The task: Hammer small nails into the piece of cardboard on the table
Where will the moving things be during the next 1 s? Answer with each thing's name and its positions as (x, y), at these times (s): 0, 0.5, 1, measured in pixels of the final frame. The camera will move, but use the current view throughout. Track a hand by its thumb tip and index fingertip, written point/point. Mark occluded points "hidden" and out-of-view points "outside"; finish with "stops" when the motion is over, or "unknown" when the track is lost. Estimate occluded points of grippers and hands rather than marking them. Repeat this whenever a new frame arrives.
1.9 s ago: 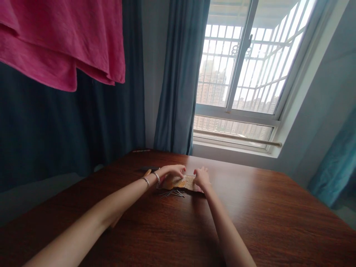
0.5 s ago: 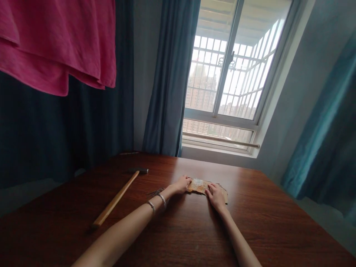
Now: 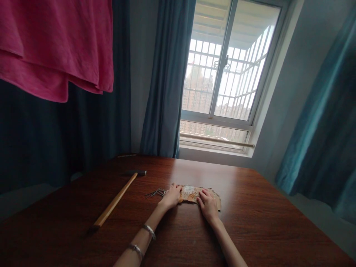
left hand: (181, 195)/(183, 191) (176, 195)/(180, 192) (172, 194)/(179, 190)

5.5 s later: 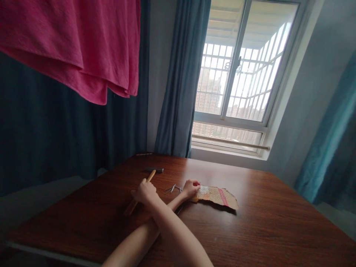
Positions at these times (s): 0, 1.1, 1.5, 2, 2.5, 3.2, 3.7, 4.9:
wooden-handled hammer: (144, 188) (205, 183) (224, 197) (221, 196) (220, 199) (219, 198) (219, 199) hidden
right hand: (132, 196)/(144, 183) (198, 177)/(199, 178) (220, 189)/(217, 195) (217, 188)/(213, 194) (215, 189)/(213, 194) stops

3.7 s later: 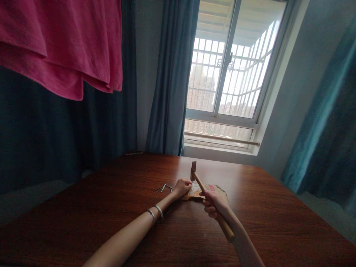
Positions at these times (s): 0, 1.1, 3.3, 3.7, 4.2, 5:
wooden-handled hammer: (208, 197) hidden (236, 210) (236, 204) stops

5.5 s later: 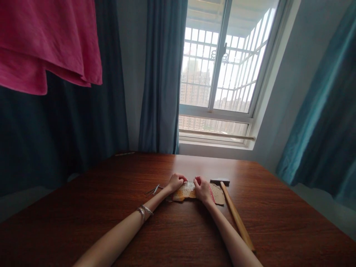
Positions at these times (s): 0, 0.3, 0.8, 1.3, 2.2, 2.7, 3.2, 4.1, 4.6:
wooden-handled hammer: (233, 210) (233, 210) (233, 210) (233, 210) (233, 210) (230, 205) (231, 201) (207, 189) (207, 192)
left hand: (183, 181)/(187, 181) (183, 181)/(187, 181) (183, 181)/(188, 181) (185, 181)/(190, 180) (190, 183)/(190, 182) stops
right hand: (196, 180)/(194, 180) (193, 181)/(191, 182) (192, 181)/(191, 182) (192, 182)/(191, 183) (204, 182)/(203, 182) (232, 212)/(233, 214) (235, 200)/(232, 202) (218, 193)/(211, 194) (214, 194)/(212, 199)

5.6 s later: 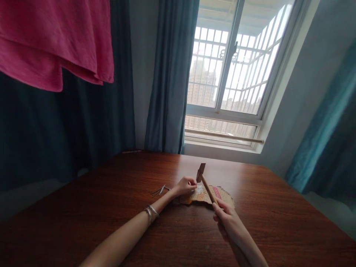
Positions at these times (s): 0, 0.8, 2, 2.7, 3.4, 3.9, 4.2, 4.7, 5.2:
wooden-handled hammer: (214, 203) (213, 204) (212, 204) (213, 203) (239, 207) (237, 211) (236, 213) (235, 215) (240, 223)
left hand: (196, 187)/(196, 186) (196, 187)/(196, 188) (196, 187)/(196, 187) (196, 187)/(196, 187) (196, 187)/(196, 187) (196, 186)/(196, 187) (196, 187)/(196, 187) (195, 188)/(199, 176) (171, 184)/(172, 184)
right hand: (213, 202)/(209, 201) (210, 203)/(206, 201) (210, 203)/(207, 202) (211, 203)/(207, 200) (237, 214)/(235, 201) (238, 218)/(236, 206) (236, 218)/(234, 205) (236, 218)/(236, 208) (227, 204)/(226, 197)

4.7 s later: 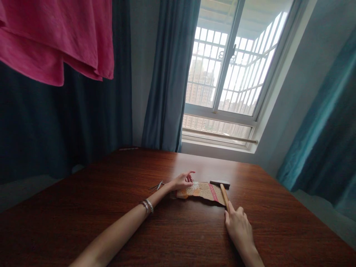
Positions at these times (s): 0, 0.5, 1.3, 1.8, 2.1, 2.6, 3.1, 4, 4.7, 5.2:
wooden-handled hammer: (229, 208) (233, 215) (233, 215) (233, 215) (233, 215) (233, 215) (233, 215) (233, 215) (233, 216) (235, 209)
small metal nail: hidden hidden (170, 185) (191, 176) (192, 175) (196, 180) (195, 183) stops
left hand: (192, 185)/(196, 173) (168, 180)/(169, 180) (171, 185)/(169, 186) (190, 177)/(189, 180) (191, 176)/(190, 179) (189, 174)/(192, 172) (193, 173)/(195, 175) (196, 182)/(196, 180) stops
right hand: (229, 211)/(229, 203) (222, 199)/(221, 192) (209, 200)/(207, 200) (192, 179)/(190, 179) (192, 177)/(191, 177) (199, 177)/(196, 177) (197, 181)/(195, 180) (198, 184)/(196, 182) (233, 225)/(238, 222) (232, 209)/(231, 209)

